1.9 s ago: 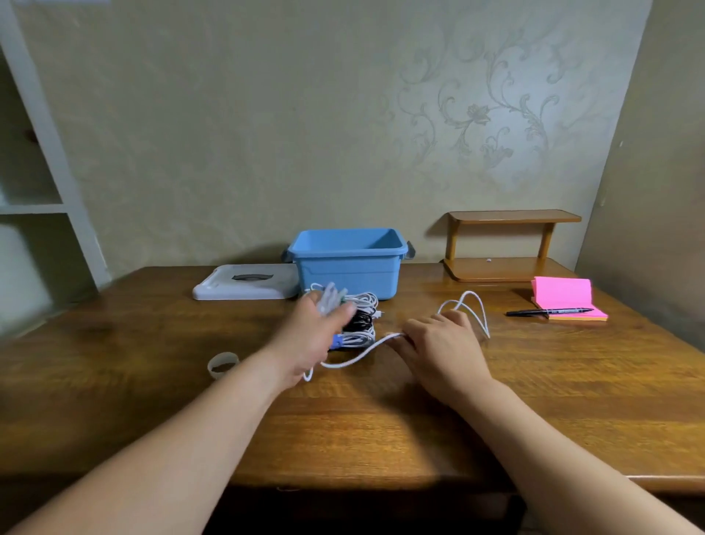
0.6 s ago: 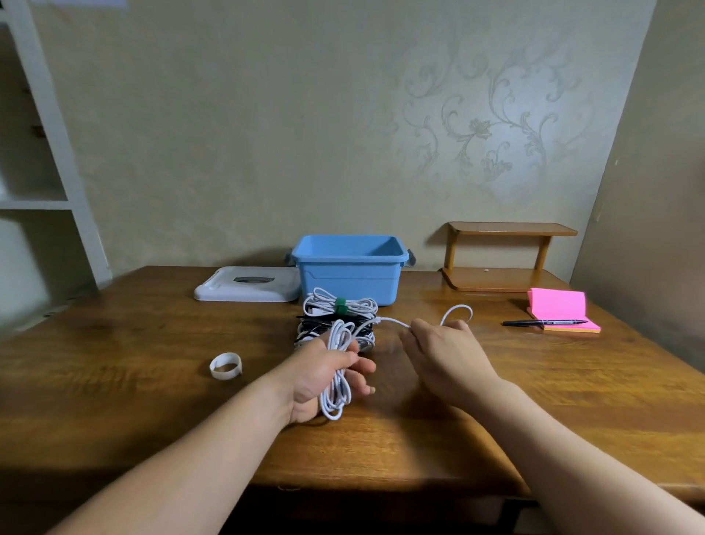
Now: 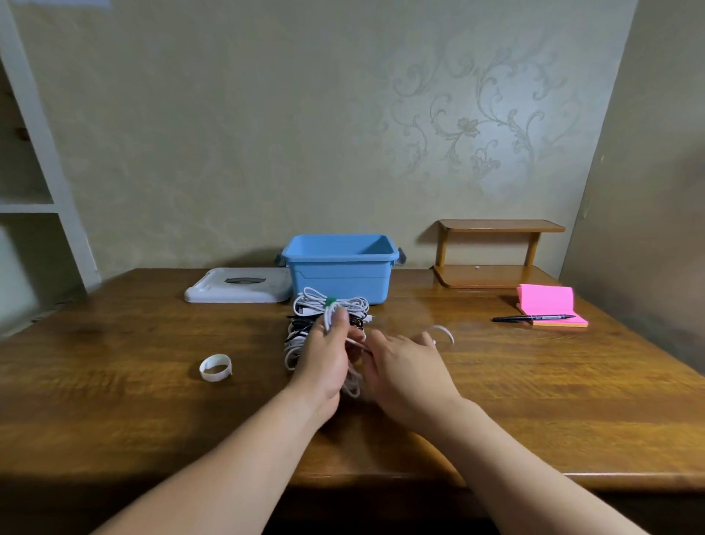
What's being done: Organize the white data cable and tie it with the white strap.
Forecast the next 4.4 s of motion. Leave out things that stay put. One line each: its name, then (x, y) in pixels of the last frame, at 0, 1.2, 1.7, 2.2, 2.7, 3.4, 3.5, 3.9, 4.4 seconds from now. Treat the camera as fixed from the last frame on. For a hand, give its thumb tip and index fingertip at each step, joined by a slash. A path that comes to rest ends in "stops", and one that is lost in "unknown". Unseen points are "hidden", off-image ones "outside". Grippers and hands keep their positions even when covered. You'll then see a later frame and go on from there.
white data cable: (346, 359) (369, 346) (350, 341) (345, 352) (360, 335) (351, 394) (352, 391) (360, 382) (374, 381)
left hand: (338, 307)/(357, 329) (391, 355)/(370, 343) (367, 321)/(366, 338) (344, 290)/(354, 295) (399, 330)/(386, 336) (385, 323)/(392, 358) (391, 340)/(385, 359) (386, 354)/(388, 356) (395, 354)/(408, 354)
right hand: (367, 352)/(371, 355) (431, 317)/(418, 328) (434, 311)/(420, 318) (407, 341)/(399, 349) (408, 312)/(399, 313) (373, 339)/(358, 327) (375, 343)/(358, 325) (374, 324)/(375, 314) (364, 317)/(365, 326)

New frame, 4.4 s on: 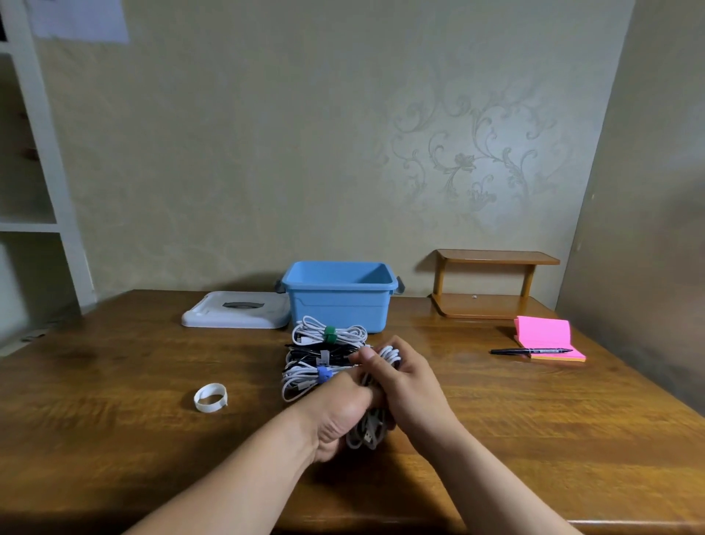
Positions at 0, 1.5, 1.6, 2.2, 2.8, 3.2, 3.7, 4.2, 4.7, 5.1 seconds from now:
white data cable: (372, 417) (161, 334) (156, 338) (319, 299) (358, 292) (356, 291) (351, 294) (371, 297) (380, 307) (370, 296)
white strap: (210, 397) (210, 397) (207, 400) (343, 322) (379, 325) (385, 313) (367, 312) (353, 311) (363, 315) (363, 311)
left hand: (394, 389)/(407, 389) (170, 339)/(182, 364) (166, 342)/(179, 368) (329, 311)/(329, 323) (371, 314)/(371, 322) (367, 306)/(367, 311) (361, 305)/(364, 308) (366, 324)/(374, 334) (375, 320)/(375, 338) (354, 298)/(365, 314)
right hand: (364, 350)/(365, 359) (230, 375)/(206, 367) (223, 397)/(200, 393) (344, 305)/(345, 311) (390, 311)/(364, 320) (402, 307)/(396, 311) (368, 319)/(363, 321) (363, 321)/(355, 334) (373, 319)/(370, 339) (372, 315)/(371, 330)

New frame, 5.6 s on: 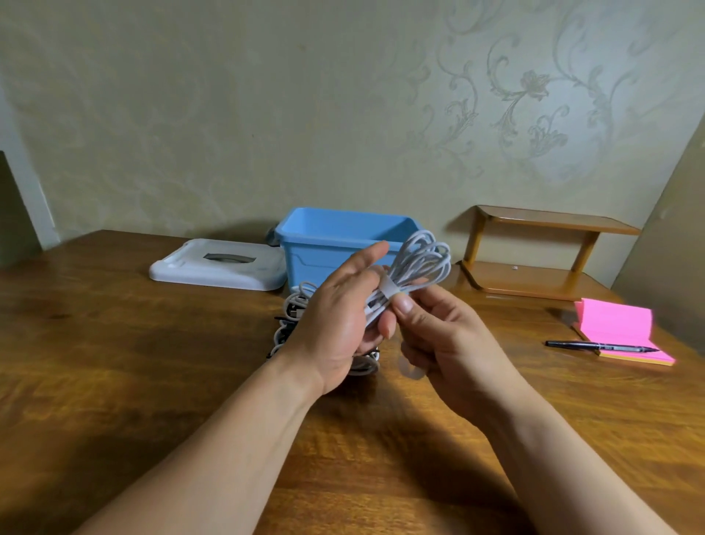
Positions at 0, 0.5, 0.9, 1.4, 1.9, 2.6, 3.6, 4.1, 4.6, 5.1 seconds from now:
white data cable: (402, 278) (406, 281) (428, 267) (399, 281) (420, 280) (419, 275) (413, 275) (411, 282) (416, 278) (419, 273)
white strap: (389, 288) (394, 290) (408, 278) (396, 284) (413, 283) (412, 278) (403, 280) (411, 278) (413, 275) (414, 271)
left hand: (373, 272)/(392, 247) (388, 264)/(393, 279) (405, 277)/(402, 286) (385, 277)/(405, 295) (407, 312)/(410, 284) (399, 282)/(394, 312) (402, 287)/(392, 288) (399, 272)/(427, 306) (397, 273)/(417, 299) (395, 270)/(420, 302)
right hand: (395, 302)/(381, 294) (405, 301)/(394, 290) (421, 291)/(408, 292) (408, 296)/(391, 287) (420, 290)/(410, 307) (423, 283)/(404, 309) (416, 294)/(405, 304) (412, 283)/(393, 300) (422, 285)/(397, 296) (420, 284)/(402, 305)

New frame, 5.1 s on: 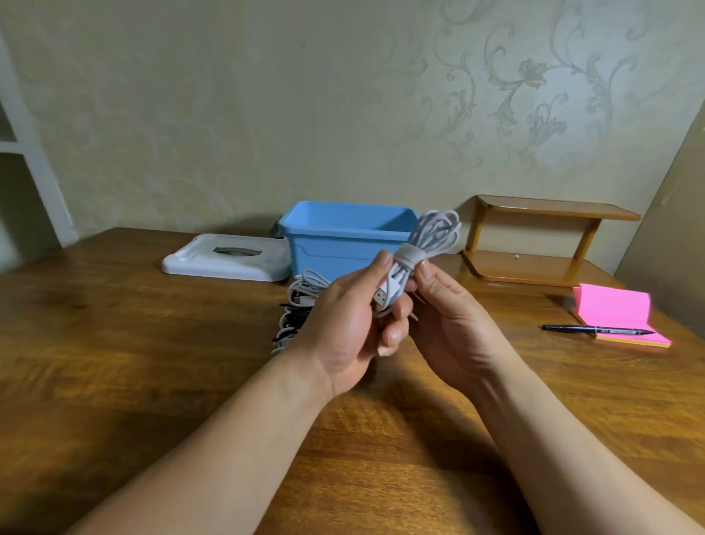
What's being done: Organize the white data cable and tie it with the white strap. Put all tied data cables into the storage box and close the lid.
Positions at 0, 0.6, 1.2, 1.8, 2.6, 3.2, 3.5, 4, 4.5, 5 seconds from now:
white data cable: (411, 257) (276, 373) (325, 397) (325, 397) (324, 381) (328, 359) (322, 375) (322, 371) (327, 368) (323, 361)
white strap: (409, 257) (363, 325) (315, 397) (315, 397) (323, 377) (321, 359) (325, 373) (328, 367) (332, 365) (329, 361)
bunch of tied black and white cables: (300, 309) (300, 309) (317, 315) (332, 331) (330, 343) (326, 328) (323, 336) (325, 332) stops
left hand: (389, 255)/(414, 285) (244, 329)/(243, 318) (335, 344)/(317, 296) (333, 338)/(333, 313) (341, 403)/(327, 320) (342, 382)/(327, 293) (317, 394)/(335, 295) (320, 389)/(325, 325) (311, 387)/(330, 314) (309, 376)/(335, 319)
right hand: (415, 269)/(397, 289) (296, 376)/(303, 360) (341, 301)/(333, 306) (356, 307)/(344, 307) (340, 324)/(326, 321) (316, 313)/(323, 313) (331, 388)/(323, 322) (329, 391)/(335, 321) (340, 386)/(330, 311) (331, 383)/(330, 308)

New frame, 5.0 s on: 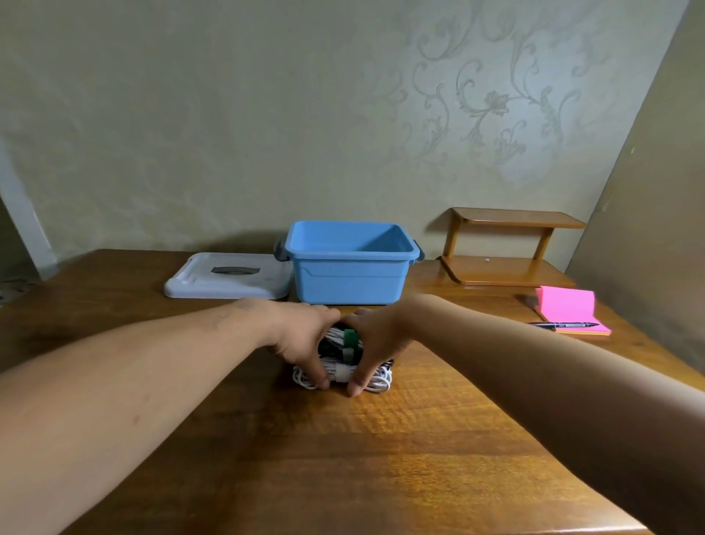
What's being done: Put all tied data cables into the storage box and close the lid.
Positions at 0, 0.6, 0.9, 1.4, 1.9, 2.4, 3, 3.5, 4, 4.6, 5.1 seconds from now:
white data cable: (343, 375) (364, 296) (365, 221) hidden hidden hidden hidden hidden hidden hidden hidden
white strap: (344, 373) (359, 296) (364, 221) hidden hidden hidden hidden hidden hidden hidden hidden
bunch of tied black and white cables: (346, 347) (358, 273) (365, 201) (353, 253) (349, 255) (350, 251) (350, 251) (350, 251) (350, 251) hidden hidden
white storage box lid: (231, 275) (231, 275) (231, 275) (231, 275) (231, 275) (231, 275) (232, 272) (158, 253) (352, 223) (348, 239) (348, 240)
left hand: (331, 389)/(343, 335) (338, 309)/(339, 283) (351, 231)/(351, 204) (342, 268)/(341, 260) (345, 261)/(330, 267) (283, 196)/(274, 193) (190, 275)/(188, 266) (128, 289)/(127, 298) (302, 227)/(302, 232) (303, 242)/(292, 248) (293, 236)/(270, 237)
right hand: (351, 394)/(336, 324) (370, 307)/(370, 290) (372, 234)/(373, 218) (358, 268)/(359, 267) (350, 256)/(356, 263) (313, 195)/(315, 197) (243, 277)/(270, 262) (135, 231)/(158, 196) (391, 229)/(408, 215) (397, 241)/(403, 233) (403, 241)/(424, 246)

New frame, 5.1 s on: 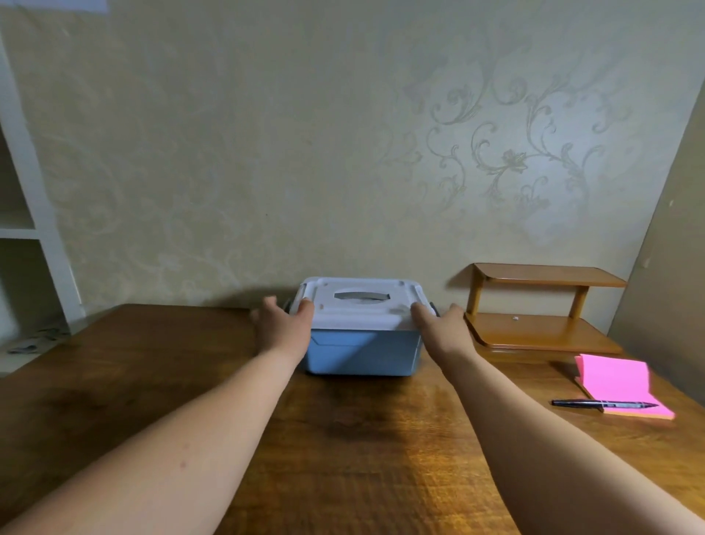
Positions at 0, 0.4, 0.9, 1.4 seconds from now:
left hand: (305, 299)/(283, 298) (308, 301)/(297, 315) (306, 298)/(305, 304) (311, 291)/(287, 295)
right hand: (419, 304)/(444, 308) (419, 304)/(432, 288) (418, 304)/(426, 292) (416, 299)/(420, 299)

